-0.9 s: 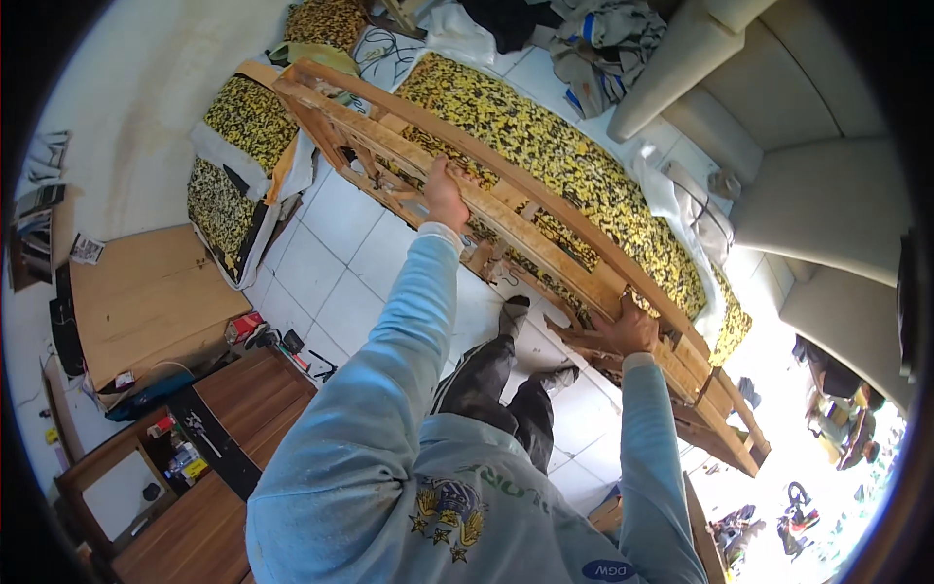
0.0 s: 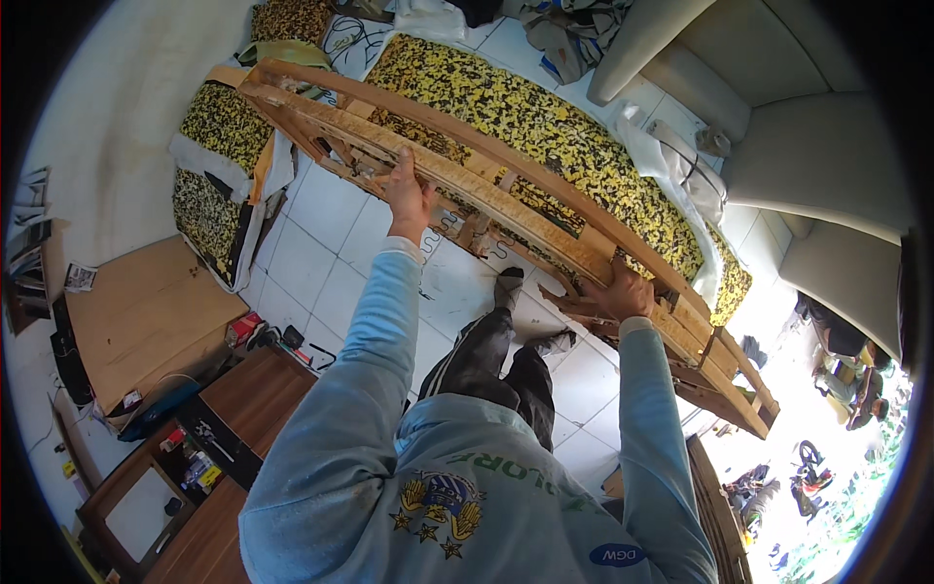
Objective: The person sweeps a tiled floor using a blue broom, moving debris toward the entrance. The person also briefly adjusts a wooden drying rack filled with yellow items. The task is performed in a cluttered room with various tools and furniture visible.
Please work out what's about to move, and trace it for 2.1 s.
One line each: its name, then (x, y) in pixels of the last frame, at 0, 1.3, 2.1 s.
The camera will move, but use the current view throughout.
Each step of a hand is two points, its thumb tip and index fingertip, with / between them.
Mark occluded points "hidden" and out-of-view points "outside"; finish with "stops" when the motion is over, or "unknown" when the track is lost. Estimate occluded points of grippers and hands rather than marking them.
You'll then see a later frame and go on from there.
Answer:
long wooden sofa frame: (514, 213) (527, 220) (584, 264)
left hand: (404, 149)/(415, 163) (401, 154)/(413, 160) (536, 236)/(536, 207)
right hand: (584, 282)/(614, 267) (587, 283)/(612, 265) (512, 430)/(527, 423)

